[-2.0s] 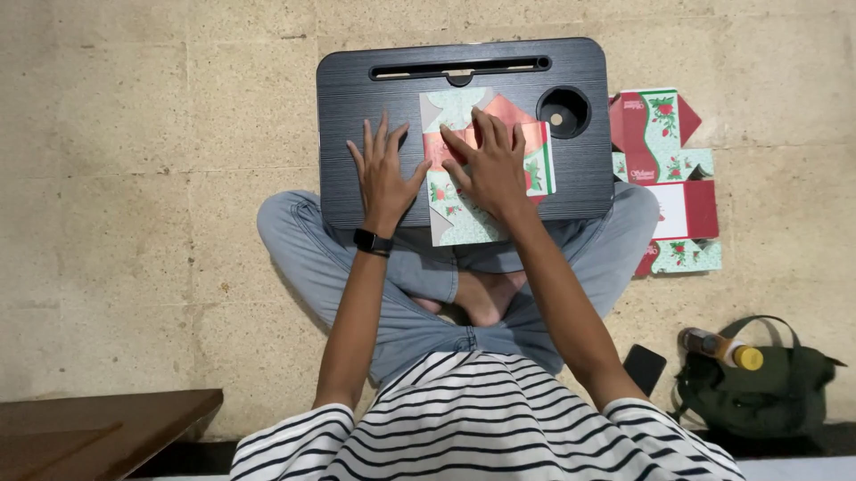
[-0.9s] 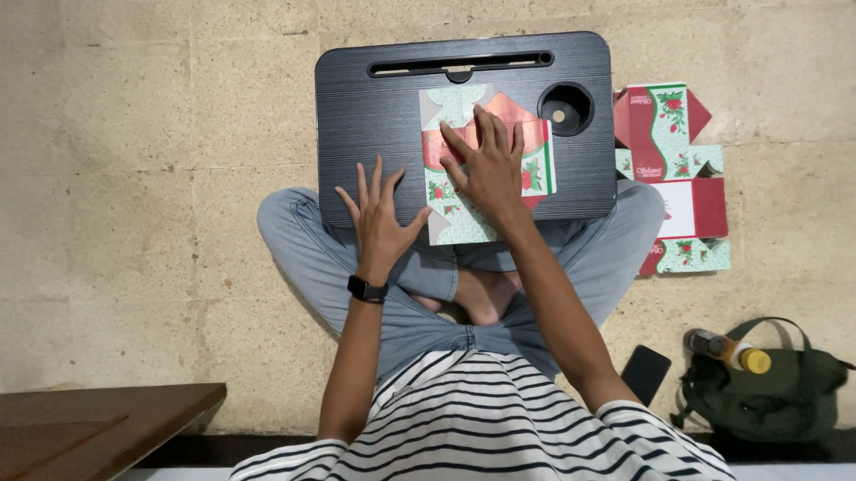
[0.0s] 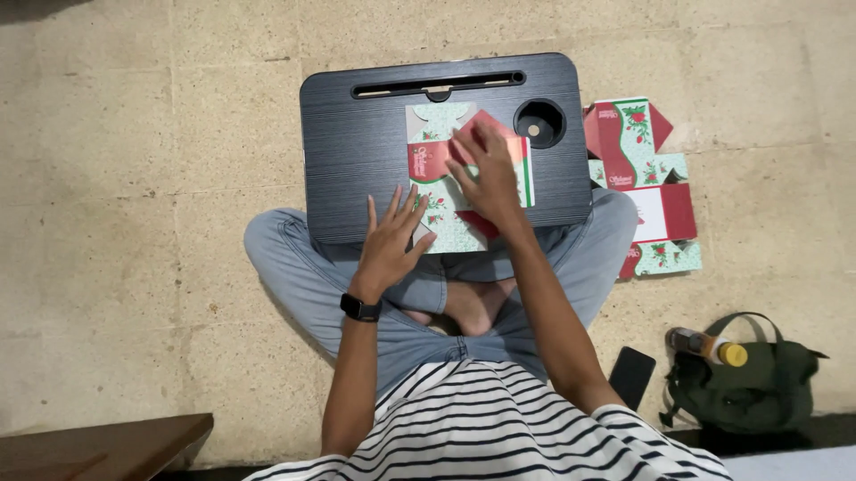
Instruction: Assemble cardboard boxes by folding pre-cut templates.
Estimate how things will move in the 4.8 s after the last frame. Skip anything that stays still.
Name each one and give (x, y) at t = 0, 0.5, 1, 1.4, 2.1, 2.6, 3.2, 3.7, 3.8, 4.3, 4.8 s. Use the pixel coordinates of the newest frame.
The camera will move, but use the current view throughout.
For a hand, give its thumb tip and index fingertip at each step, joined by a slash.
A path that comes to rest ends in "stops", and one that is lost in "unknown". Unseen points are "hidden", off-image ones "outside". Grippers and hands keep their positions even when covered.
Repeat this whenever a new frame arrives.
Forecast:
red and mint floral cardboard box template: (464, 176) (461, 175) (451, 169) (450, 167) (396, 164) (369, 175) (367, 190) (378, 176) (379, 176) (382, 171) (383, 168)
left hand: (439, 233)/(430, 196) (436, 233)/(427, 192) (448, 238)/(433, 172) (443, 221)/(455, 176) (351, 192)/(340, 195) (303, 209)/(226, 209) (421, 211)/(426, 183) (434, 202)/(443, 175) (434, 202)/(443, 177) (469, 194)/(440, 180) (468, 187)/(442, 177)
right hand: (448, 162)/(453, 132) (483, 195)/(523, 170) (476, 189)/(491, 170) (491, 192)/(498, 170) (426, 206)/(465, 163) (464, 197)/(471, 160) (482, 209)/(464, 205) (498, 234)/(478, 209) (492, 208)/(485, 203) (480, 183)/(500, 180) (479, 187)/(494, 180)

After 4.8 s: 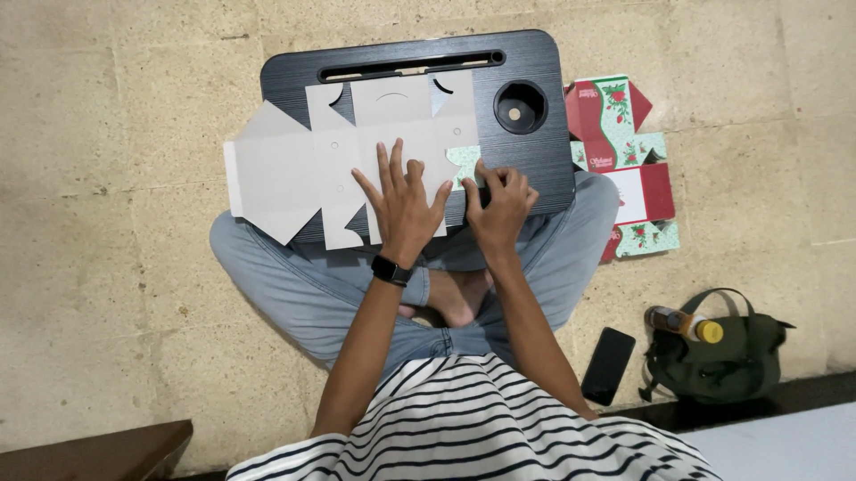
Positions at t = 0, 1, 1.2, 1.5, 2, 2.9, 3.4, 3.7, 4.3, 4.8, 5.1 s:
red and mint floral cardboard box template: (360, 163) (359, 164) (360, 163) (361, 165) (366, 172) (362, 171) (361, 169) (360, 169) (358, 168) (409, 166) (446, 162)
left hand: (450, 182)/(423, 171) (443, 188)/(453, 150) (444, 187)/(447, 150) (444, 193)/(436, 160) (409, 209)/(403, 184) (407, 192)/(392, 180) (387, 197)/(391, 177) (368, 206)/(386, 178) (387, 201)/(379, 173) (442, 213)/(431, 172) (441, 256)/(446, 197)
right hand: (462, 180)/(478, 172) (475, 178)/(475, 169) (477, 178)/(476, 169) (479, 181)/(479, 158) (489, 191)/(468, 179) (427, 190)/(463, 178) (443, 188)/(464, 182) (446, 187)/(463, 179) (403, 195)/(438, 157) (474, 185)/(487, 160) (509, 181)/(516, 164)

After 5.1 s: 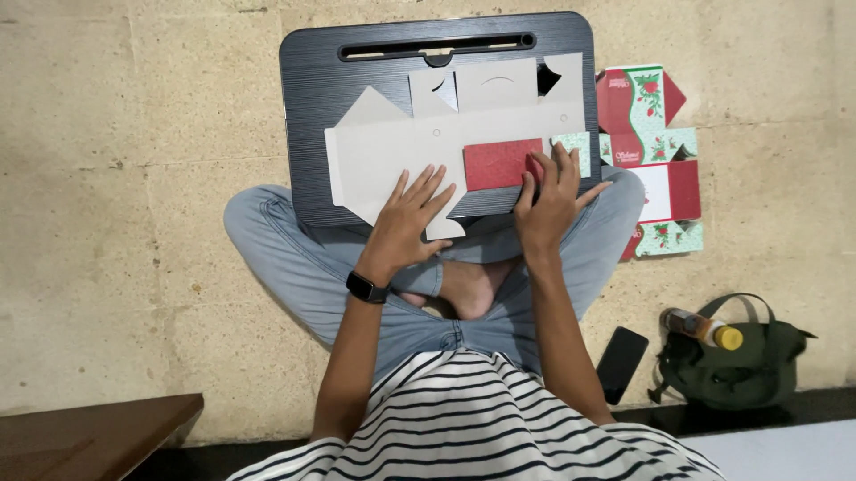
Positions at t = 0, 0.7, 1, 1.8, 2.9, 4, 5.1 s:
left hand: (450, 246)/(458, 186) (429, 174)/(432, 167) (433, 177)/(430, 163) (408, 192)/(427, 171) (408, 190)/(387, 184) (375, 195)/(385, 176) (359, 176)/(338, 165)
right hand: (525, 172)/(533, 155) (456, 182)/(494, 170) (443, 177)/(484, 161) (460, 182)/(487, 169) (434, 187)/(437, 172) (417, 184)/(438, 170) (419, 184)/(438, 172)

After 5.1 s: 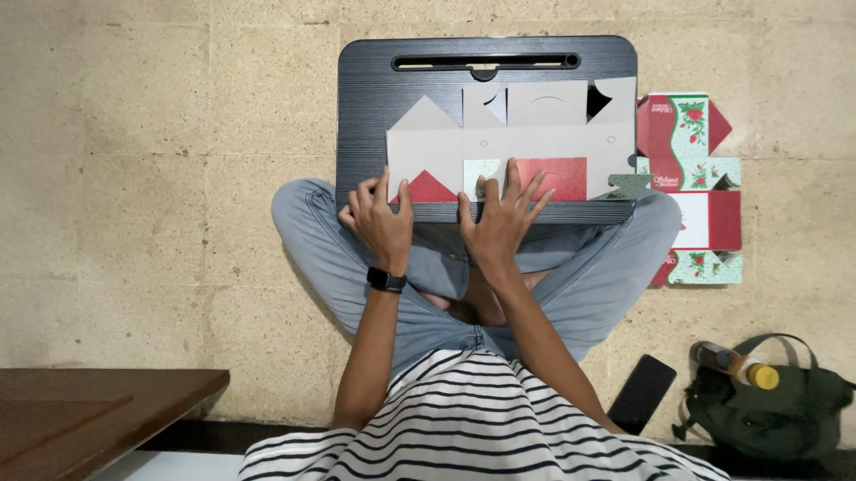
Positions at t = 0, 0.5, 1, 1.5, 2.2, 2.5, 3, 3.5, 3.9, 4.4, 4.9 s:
red and mint floral cardboard box template: (510, 160) (511, 162) (511, 162) (512, 163) (498, 158) (462, 161) (457, 168) (500, 166) (504, 161) stops
left hand: (405, 182)/(386, 169) (390, 167)/(386, 174) (398, 189)/(395, 139) (398, 203)/(387, 141) (470, 290)/(472, 270) (467, 259)/(458, 247) (404, 243)/(402, 228) (371, 171)/(366, 146) (383, 237)/(412, 196) (407, 232)/(418, 199) (409, 230)/(418, 200)
right hand: (462, 194)/(481, 184) (464, 195)/(483, 184) (461, 196)/(482, 187) (484, 214)/(497, 193) (593, 225)/(608, 224) (471, 291)/(476, 268) (522, 269)/(518, 239) (527, 253)/(525, 238) (677, 290)/(683, 282) (643, 361)/(674, 365) (633, 383)/(666, 368)

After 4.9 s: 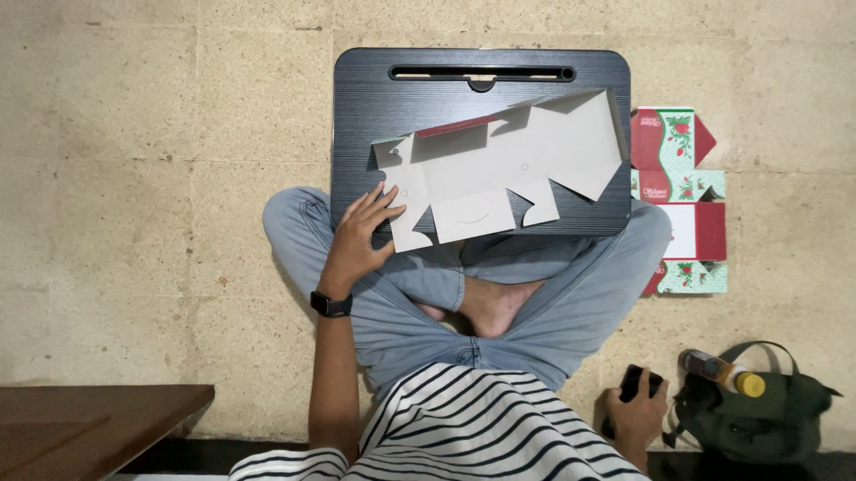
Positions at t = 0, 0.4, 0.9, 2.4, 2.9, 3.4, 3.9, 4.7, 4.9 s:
red and mint floral cardboard box template: (498, 168) (498, 168) (499, 169) (494, 170) (512, 185) (507, 184) stops
black smartphone: (633, 398) (633, 399) (636, 416) stops
left hand: (399, 237)/(408, 208) (397, 238)/(408, 208) (395, 238)/(407, 208) (390, 195)/(383, 180) (400, 193)/(406, 185) (415, 195)/(402, 183) (419, 195)/(400, 179) (385, 199)/(404, 175) (385, 199)/(403, 177)
right hand: (618, 387)/(648, 371) (614, 389)/(650, 372) (635, 391)/(680, 408) (641, 390)/(671, 400) (648, 377)/(670, 393) (673, 293)/(693, 289) (443, 194)/(461, 167) (420, 231)/(443, 180) (464, 275)/(462, 204)

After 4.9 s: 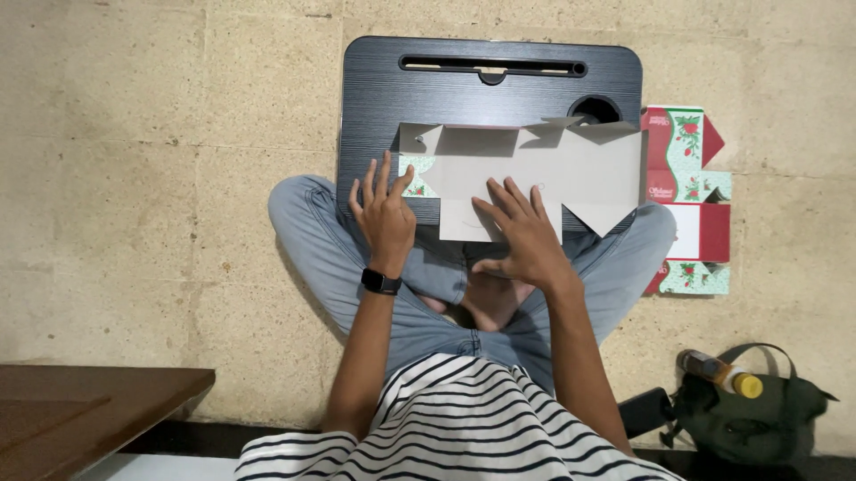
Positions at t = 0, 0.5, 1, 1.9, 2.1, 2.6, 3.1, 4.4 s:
red and mint floral cardboard box template: (519, 176) (520, 179) (516, 180) (516, 175) (516, 176) (518, 180) (516, 180) (494, 179)
left hand: (394, 192)/(413, 171) (423, 185)/(411, 174) (436, 187)/(424, 177) (445, 185)/(431, 185) (445, 187)/(433, 185) (449, 186)/(435, 187) (445, 186)/(432, 188) (424, 184)/(408, 186)
right hand: (471, 271)/(471, 200) (496, 185)/(530, 154) (464, 188)/(497, 186) (497, 196)/(522, 192) (603, 221)/(619, 224) (621, 375)/(656, 408) (623, 395)/(671, 430) (713, 428)/(731, 458)

